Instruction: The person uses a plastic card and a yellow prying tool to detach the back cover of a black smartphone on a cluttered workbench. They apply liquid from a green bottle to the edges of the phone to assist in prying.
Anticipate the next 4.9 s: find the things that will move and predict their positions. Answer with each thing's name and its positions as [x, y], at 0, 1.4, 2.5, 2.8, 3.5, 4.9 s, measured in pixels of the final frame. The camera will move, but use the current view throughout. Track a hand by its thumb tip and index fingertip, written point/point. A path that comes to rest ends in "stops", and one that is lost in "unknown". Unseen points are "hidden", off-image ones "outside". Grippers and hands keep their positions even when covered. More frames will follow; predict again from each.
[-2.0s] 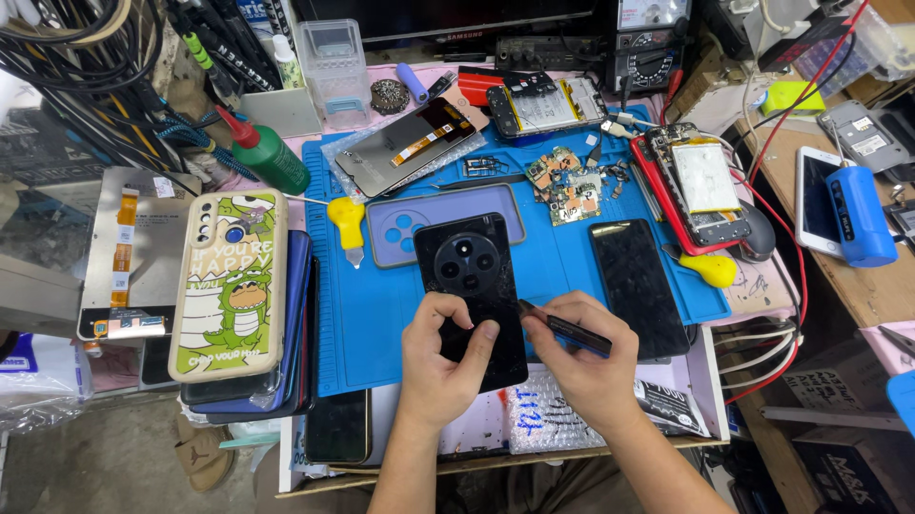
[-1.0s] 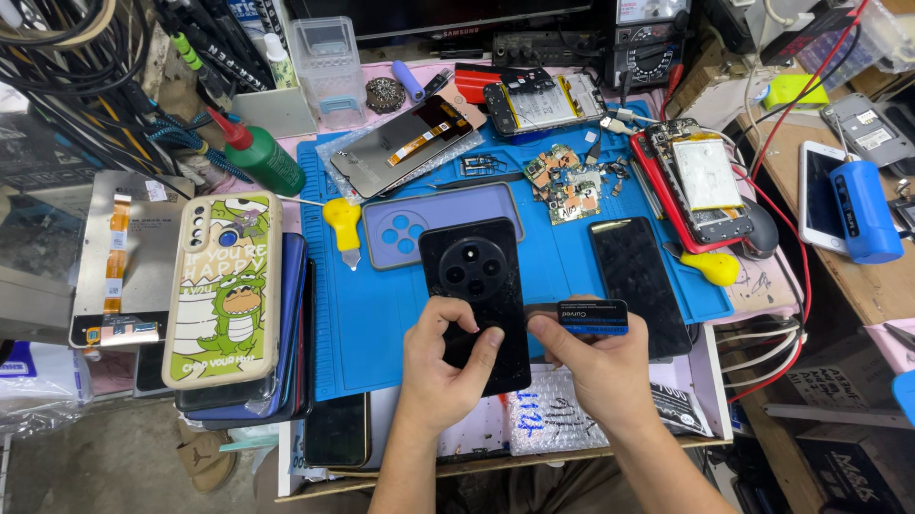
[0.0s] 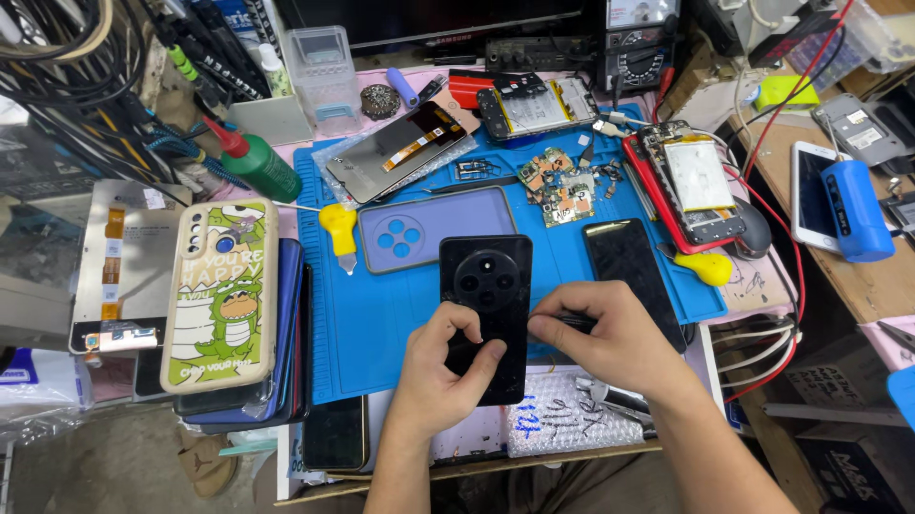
black smartphone with round camera and cracked back: [485, 318] [481, 318] [486, 297] [476, 293] [495, 346] [492, 330]
yellow prying tool with flat blade: [706, 267] [706, 267] [706, 267] [706, 267] [706, 267] [639, 405]
left hand: [500, 346]/[476, 338] [499, 343]/[472, 333] [489, 321]/[470, 310] [491, 322]/[468, 311] [511, 342]/[482, 314] [545, 507]/[540, 499]

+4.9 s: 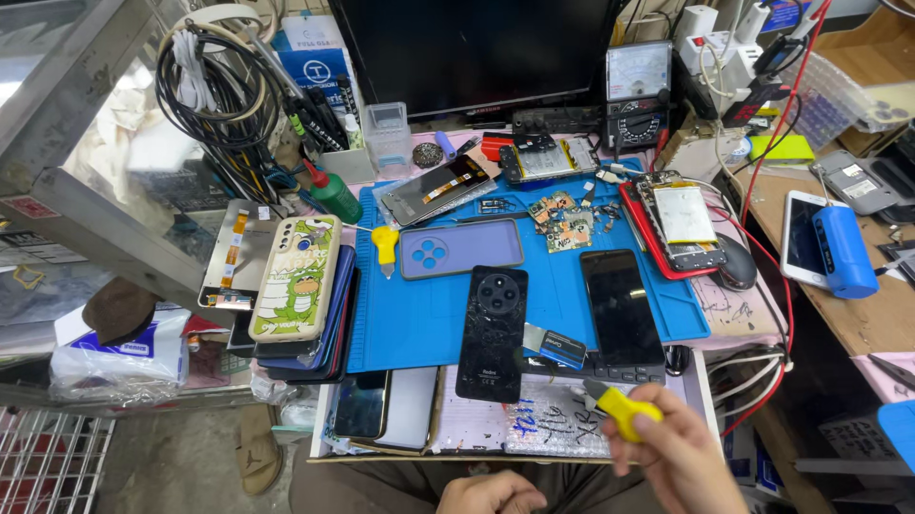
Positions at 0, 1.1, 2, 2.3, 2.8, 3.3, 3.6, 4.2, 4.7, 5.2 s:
black smartphone with round camera and cracked back: [493, 333] [469, 343] [477, 294] [476, 296] [477, 293] [481, 291] [479, 290] [475, 282] [460, 294] [454, 300]
black and blue pry card: [556, 346] [546, 348] [542, 304] [544, 297] [537, 283] [535, 273] [539, 278] [546, 283] [520, 327] [524, 329]
yellow prying tool with flat blade: [623, 410] [565, 370] [561, 329] [566, 319] [561, 309] [569, 288] [570, 298] [576, 302] [550, 347] [553, 351]
left hand: [533, 497]/[530, 490] [486, 404]/[473, 339] [483, 286]/[471, 257] [484, 289]/[471, 257] [487, 289]/[465, 248] [491, 295]/[456, 234] [500, 308]/[442, 227] [509, 312]/[411, 222] [476, 319]/[411, 232] [464, 316]/[410, 256]
right hand: [646, 416]/[634, 399] [523, 357]/[529, 359] [515, 308]/[526, 301] [517, 312]/[524, 309] [514, 311]/[525, 301] [520, 302]/[523, 294] [523, 301]/[528, 295] [526, 301]/[528, 295] [505, 332]/[506, 314] [505, 332]/[511, 319]

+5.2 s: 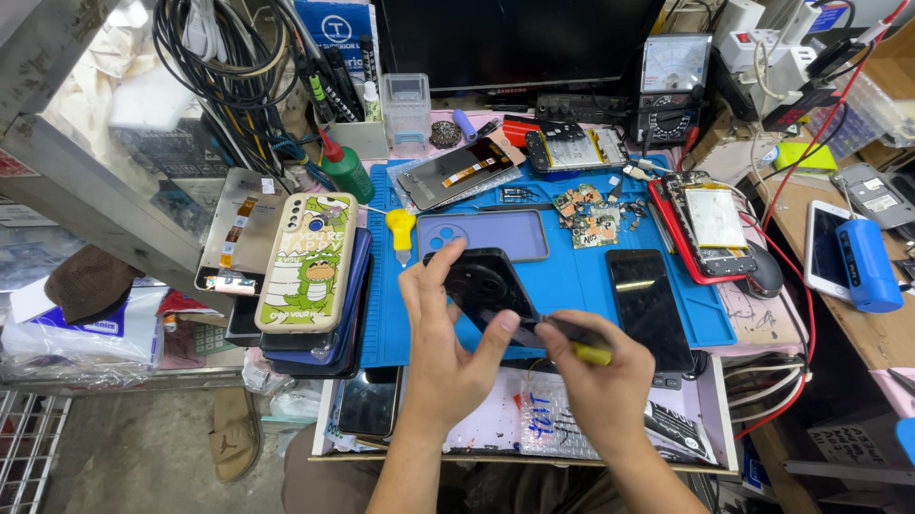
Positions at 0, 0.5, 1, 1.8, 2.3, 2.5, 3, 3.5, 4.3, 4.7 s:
black smartphone with round camera and cracked back: [495, 296] [490, 295] [508, 296] [507, 284] [504, 286] [504, 289] [475, 321] [483, 332] [526, 327] [533, 324]
black and blue pry card: [572, 331] [571, 334] [596, 323] [590, 299] [589, 289] stops
yellow prying tool with flat blade: [592, 354] [624, 346] [581, 307] [607, 284] [594, 273] [588, 272] [544, 305] [552, 347] [556, 376] [554, 380]
left hand: [511, 315]/[457, 247] [496, 297]/[454, 231] [524, 295]/[493, 234] [519, 280]/[486, 225] [515, 278]/[476, 222] [512, 279]/[472, 222] [482, 296]/[450, 232] [506, 317]/[505, 244] [502, 383]/[513, 298] [501, 382]/[504, 304]
right hand: [544, 332]/[551, 318] [583, 362]/[593, 329] [594, 341]/[574, 306] [580, 306]/[616, 272] [591, 292]/[609, 266] [606, 287]/[624, 278] [594, 278]/[611, 250] [568, 360]/[548, 335] [554, 380]/[541, 371] [546, 386]/[534, 373]

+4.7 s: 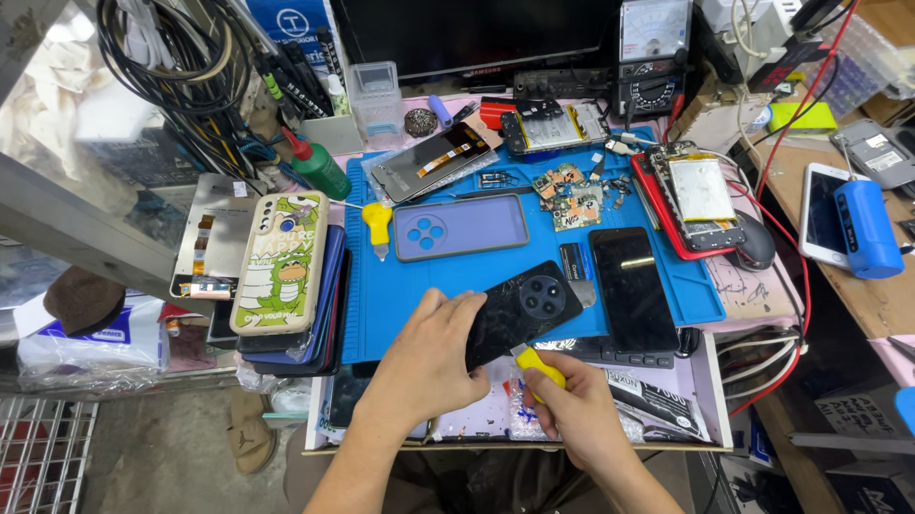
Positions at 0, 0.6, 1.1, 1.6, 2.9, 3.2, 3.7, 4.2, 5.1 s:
green bottle with red nozzle: [320, 170] [329, 175] [339, 159] [451, 354] [404, 329] [375, 291] [366, 299] stops
left hand: [477, 373]/[477, 294] [332, 166]/[289, 168] [342, 126]/[301, 127] [474, 377]/[459, 330] [424, 345]/[395, 296] [396, 296]/[352, 280] [460, 375]/[426, 318] [474, 385]/[452, 317] [474, 386]/[453, 315]

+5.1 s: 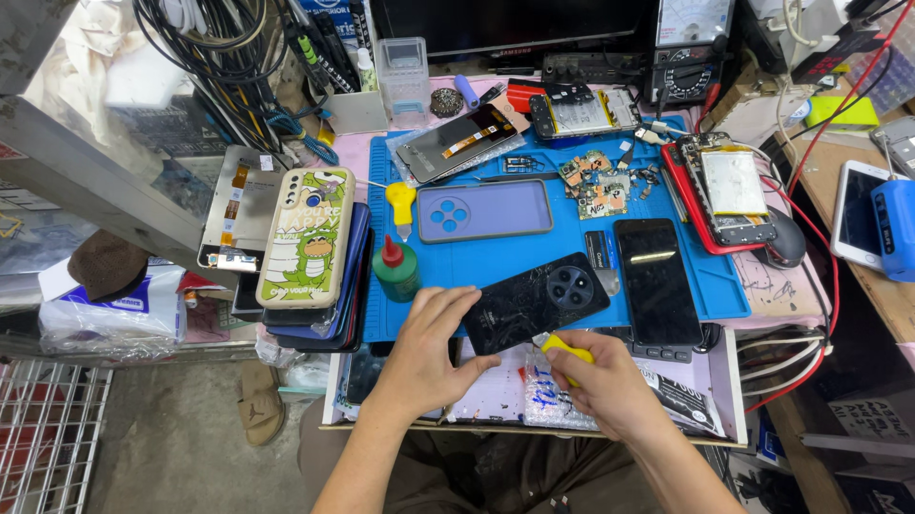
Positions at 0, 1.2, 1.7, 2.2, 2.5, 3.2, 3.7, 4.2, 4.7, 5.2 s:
yellow prying tool with flat blade: [565, 353] [543, 355] [545, 354] [541, 355] [542, 353] [546, 352] [547, 352] [543, 353] [538, 358] [533, 362]
green bottle with red nozzle: [395, 270] [395, 270] [458, 309] [464, 323] [463, 323] [423, 262] stops
left hand: [495, 366]/[476, 295] [443, 319]/[402, 277] [458, 327]/[442, 275] [454, 344]/[482, 305] [457, 346]/[484, 306] [443, 287]/[400, 247] [485, 356]/[468, 288] [484, 355]/[473, 302] stops
right hand: [552, 352]/[540, 349] [531, 353]/[520, 353] [533, 349]/[524, 352] [532, 348]/[520, 352] [531, 348]/[520, 351] [535, 344]/[524, 350] [531, 343]/[521, 349] [527, 345]/[522, 359] [520, 350]/[513, 364] [515, 353]/[510, 373]

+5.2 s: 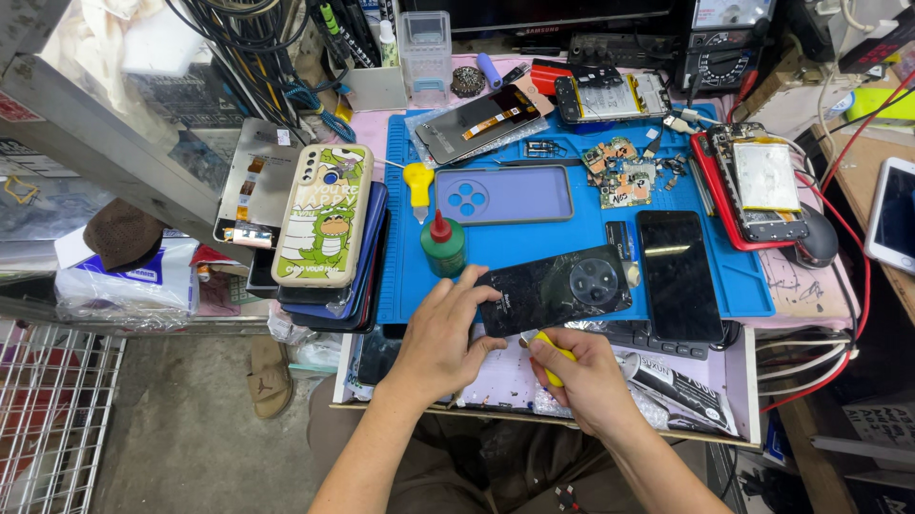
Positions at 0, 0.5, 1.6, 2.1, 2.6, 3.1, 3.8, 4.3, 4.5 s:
green bottle with red nozzle: [443, 247] [443, 247] [477, 310] [475, 310] [428, 253] stops
left hand: [502, 346]/[492, 294] [501, 346]/[493, 295] [452, 333]/[489, 295] [456, 335]/[489, 296] [449, 277]/[410, 244] [514, 342]/[495, 268] stops
right hand: [534, 342]/[528, 361] [528, 345]/[522, 360] [543, 337]/[533, 346] [544, 336]/[534, 345] [545, 336]/[534, 340] [545, 335]/[537, 343] [539, 342]/[534, 354] [534, 343]/[527, 355] [532, 344]/[525, 355]

